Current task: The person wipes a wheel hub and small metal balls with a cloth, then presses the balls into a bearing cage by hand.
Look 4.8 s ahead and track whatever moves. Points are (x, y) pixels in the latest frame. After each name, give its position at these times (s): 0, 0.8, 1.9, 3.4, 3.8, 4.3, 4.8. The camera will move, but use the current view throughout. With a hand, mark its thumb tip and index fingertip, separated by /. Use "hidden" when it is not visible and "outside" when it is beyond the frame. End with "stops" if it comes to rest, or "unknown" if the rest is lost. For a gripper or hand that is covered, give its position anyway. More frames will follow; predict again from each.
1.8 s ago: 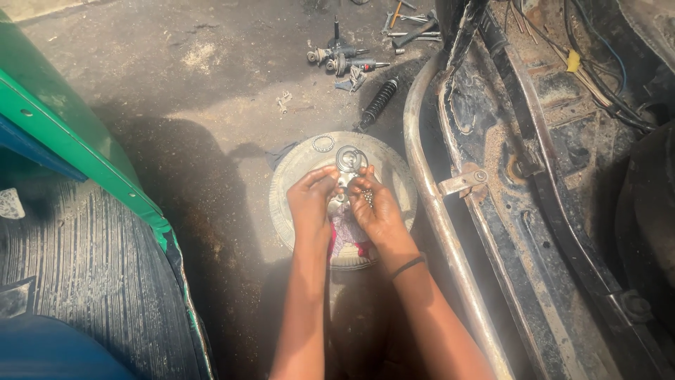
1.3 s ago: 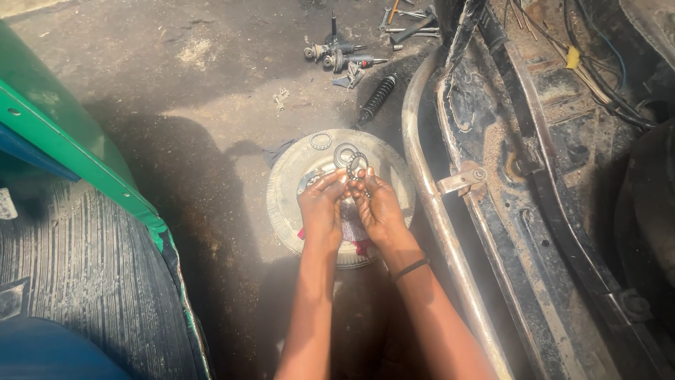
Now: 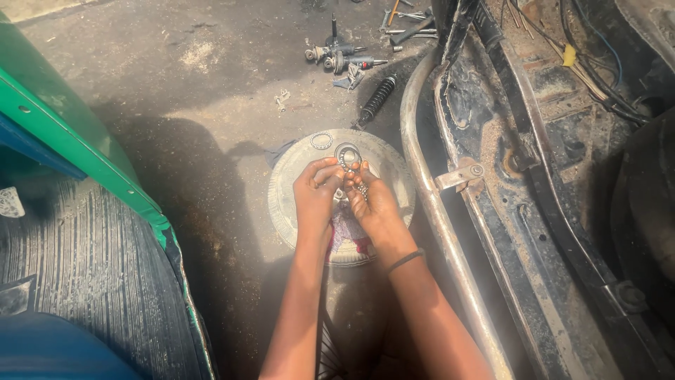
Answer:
left hand: (342, 175)/(337, 161) (358, 211)/(364, 194) (328, 189)/(328, 181) (342, 176)/(342, 169) (343, 180)/(341, 169) (340, 178)/(339, 168) (338, 197)/(339, 187)

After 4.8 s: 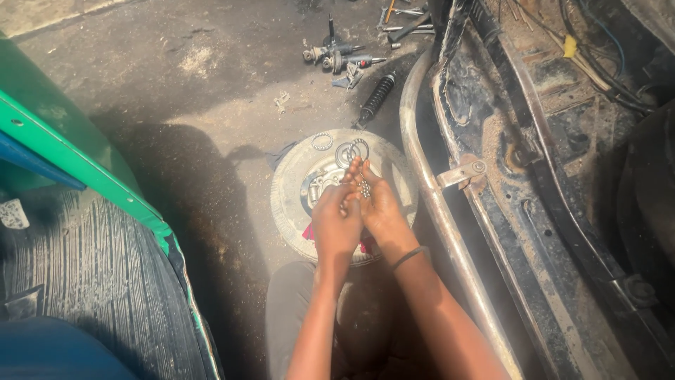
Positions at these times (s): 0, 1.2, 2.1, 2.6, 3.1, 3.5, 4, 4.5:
ring-shaped metal bearing cage: (359, 151) (348, 157) (347, 159) (347, 158) (346, 163) (348, 162) (348, 169) (346, 168)
left hand: (347, 197)/(348, 187) (336, 178)/(335, 170) (343, 179)/(335, 160) (338, 177)/(326, 169) (342, 181)/(341, 174) (341, 177)/(338, 169) (340, 174)/(342, 172) (334, 169)/(336, 171)
right hand: (366, 161)/(355, 162) (358, 174)/(358, 166) (362, 163)/(351, 169) (357, 162)/(346, 166) (359, 166)/(349, 171) (360, 166)/(351, 170) (361, 175)/(348, 182) (360, 164)/(344, 179)

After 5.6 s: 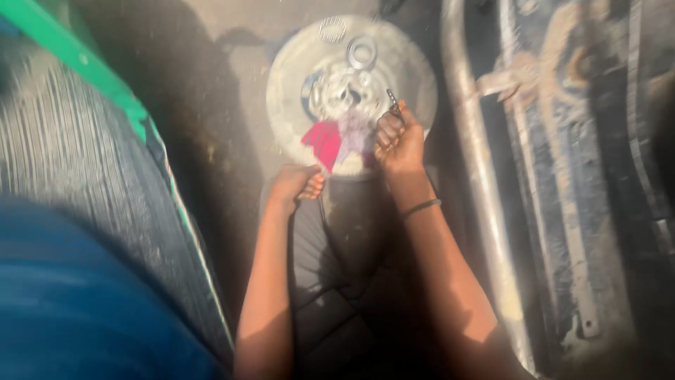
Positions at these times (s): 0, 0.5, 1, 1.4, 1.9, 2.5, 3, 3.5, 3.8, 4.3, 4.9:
ring-shaped metal bearing cage: (393, 103) (405, 118) (412, 122) (374, 144) (362, 154) (387, 162) (375, 149) (361, 135) (376, 119) (384, 117) (374, 118)
left hand: (316, 165)/(318, 178) (206, 165)/(219, 166) (262, 292)/(263, 299) (297, 318)/(298, 327) (300, 312)/(304, 312) (296, 306)/(301, 312) (296, 305)/(303, 309) (328, 173)/(330, 164) (366, 138)/(366, 124) (364, 140)/(366, 122) (368, 137)/(356, 126)
right hand: (399, 100)/(397, 113) (413, 122)/(402, 122) (418, 130)/(416, 134) (376, 149)/(380, 153) (366, 158)/(368, 162) (391, 167)/(392, 170) (362, 176)/(361, 180) (377, 141)/(378, 156) (397, 114)/(379, 132) (404, 110)/(384, 130) (395, 109)/(377, 129)

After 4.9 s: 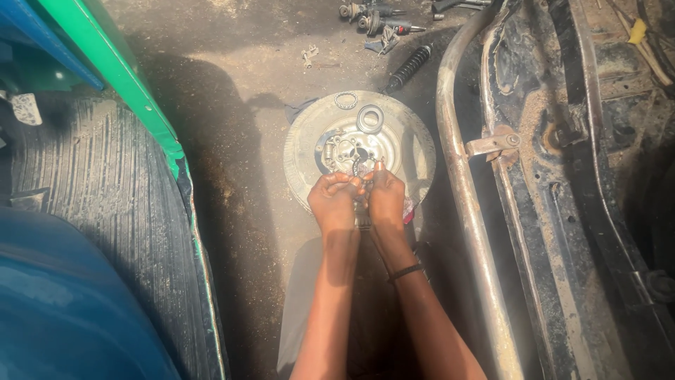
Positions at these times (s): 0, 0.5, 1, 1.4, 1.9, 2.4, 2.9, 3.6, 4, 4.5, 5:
ring-shaped metal bearing cage: (363, 169) (366, 162) (374, 147) (374, 137) (373, 131) (375, 119) (375, 122) (376, 129) (373, 127) (372, 118) (375, 122)
handful of small steel balls: hidden hidden (376, 181) (378, 172) (381, 163) (385, 154) hidden hidden hidden (376, 157) (381, 160)
left hand: (358, 183)/(348, 175) (357, 179)/(343, 178) (360, 181)/(358, 174) (372, 173)/(368, 173) (376, 173)/(374, 174) (356, 131)/(357, 120) (359, 140)/(361, 130) (368, 145)/(368, 137) (366, 143)/(365, 135) (371, 166)/(368, 143) (372, 163)/(369, 149)
right hand: (378, 162)/(365, 178) (378, 154)/(369, 172) (382, 154)/(372, 163) (380, 146)/(370, 143) (381, 140)/(370, 136) (391, 123)/(377, 128) (390, 123)/(376, 136) (391, 128)/(376, 140) (389, 127)/(375, 139) (383, 129)/(373, 132) (384, 131)/(371, 134)

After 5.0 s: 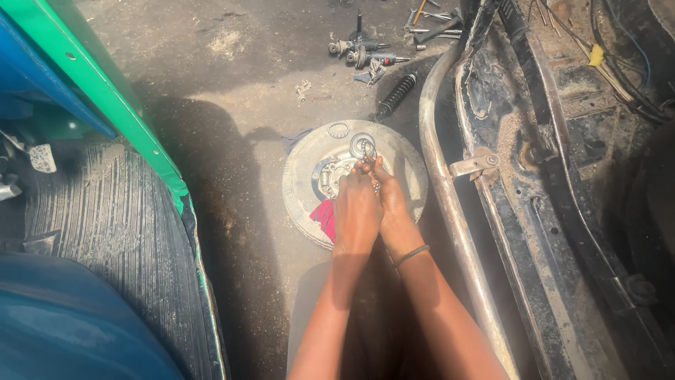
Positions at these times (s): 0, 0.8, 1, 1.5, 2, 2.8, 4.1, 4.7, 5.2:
ring-shaped metal bearing cage: (368, 150) (367, 151) (367, 151) (363, 151) (370, 146) (368, 142) (362, 157) (372, 152) (368, 165)
left hand: (367, 188)/(363, 175) (359, 168)/(354, 154) (360, 167)/(347, 153) (358, 164)/(345, 162) (359, 184)/(362, 173) (354, 162)/(355, 152) (357, 174)/(351, 163) (373, 198)/(369, 186) (374, 201)/(374, 192)
right hand: (377, 157)/(365, 161) (381, 152)/(370, 162) (380, 154)/(367, 161) (374, 152)/(362, 165) (382, 156)/(376, 162) (378, 151)/(372, 153) (373, 162)/(367, 168) (380, 162)/(375, 165) (376, 175)/(371, 175)

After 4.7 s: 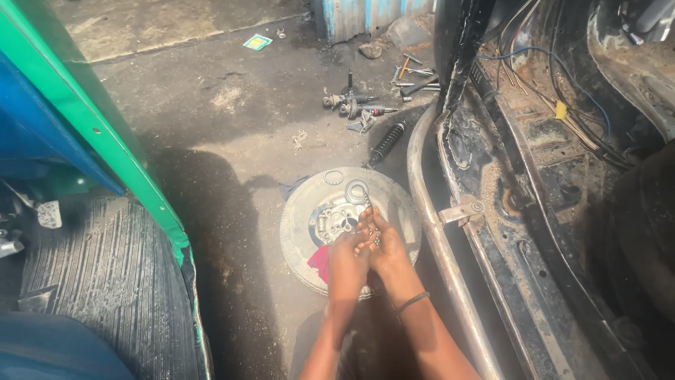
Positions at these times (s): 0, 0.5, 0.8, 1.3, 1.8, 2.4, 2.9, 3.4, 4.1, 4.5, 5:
ring-shaped metal bearing cage: (368, 201) (364, 213) (369, 208) (366, 231) (369, 240) (398, 287) (397, 300) (395, 304) (378, 298) (373, 289) (370, 286)
left hand: (370, 245)/(366, 234) (371, 249)/(371, 240) (367, 248)/(367, 246) (338, 225)/(342, 218) (348, 238)/(354, 232) (342, 334)/(349, 337) (344, 356)/(346, 353) (352, 365)/(355, 358) (353, 292)/(364, 293) (356, 285)/(362, 285) (363, 284)/(366, 280)
right hand: (376, 210)/(371, 213) (372, 223)/(368, 222) (374, 220)/(367, 224) (381, 224)/(381, 230) (382, 239)/(378, 240) (407, 282)/(400, 280) (406, 291)/(408, 304) (402, 297)/(403, 309) (387, 287)/(388, 301) (380, 281)/(374, 291) (375, 274)/(377, 287)

